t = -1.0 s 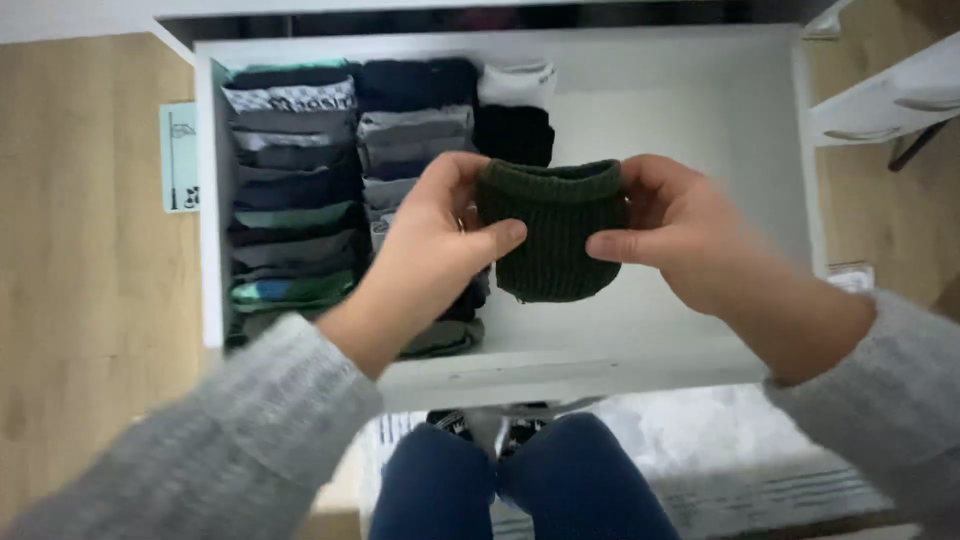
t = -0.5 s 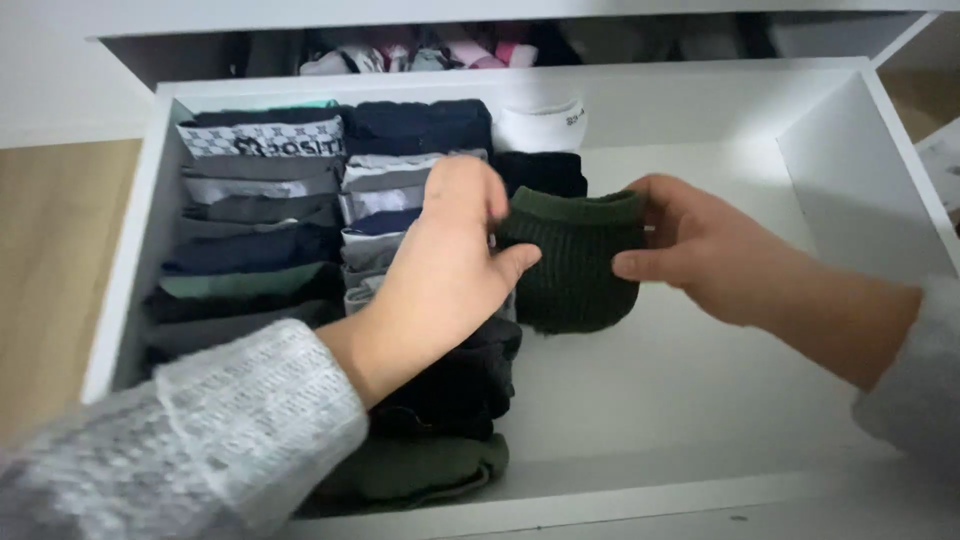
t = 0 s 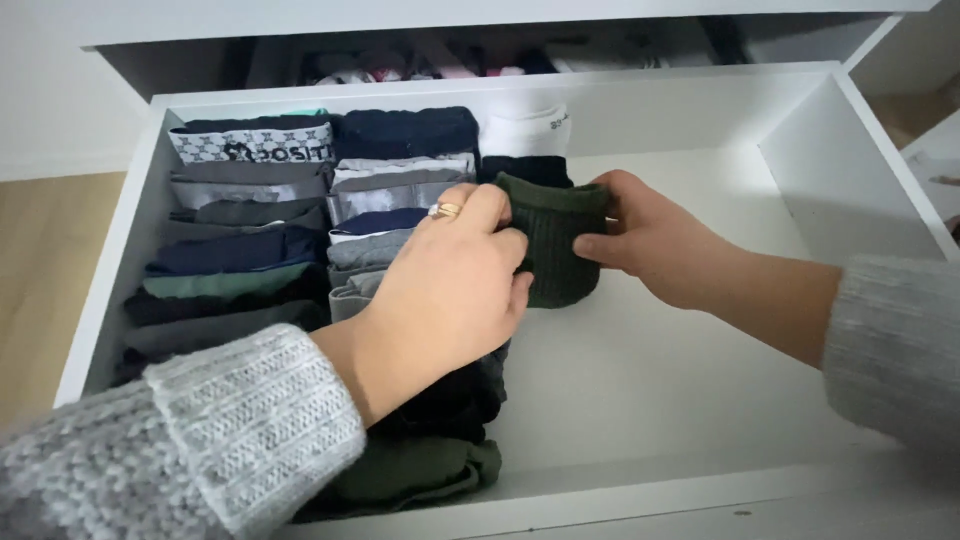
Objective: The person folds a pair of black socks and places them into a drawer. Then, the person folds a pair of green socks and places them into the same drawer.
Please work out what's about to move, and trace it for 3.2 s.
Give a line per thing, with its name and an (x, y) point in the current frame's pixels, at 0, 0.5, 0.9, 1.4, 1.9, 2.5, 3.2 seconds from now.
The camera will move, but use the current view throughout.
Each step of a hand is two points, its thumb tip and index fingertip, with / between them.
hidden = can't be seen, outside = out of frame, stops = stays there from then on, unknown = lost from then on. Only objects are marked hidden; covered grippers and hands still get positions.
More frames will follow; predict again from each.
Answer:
folded dark green socks: (550, 241) (536, 233) (530, 232) (548, 230) stops
left hand: (523, 279)/(505, 264) (532, 295)/(509, 300) (529, 304)/(498, 312) (534, 297)/(512, 259) (660, 159)/(621, 79) unknown
right hand: (578, 239)/(579, 206) (563, 243)/(583, 176) (544, 309)/(557, 229) (559, 293)/(559, 213) (662, 116)/(676, 56) unknown

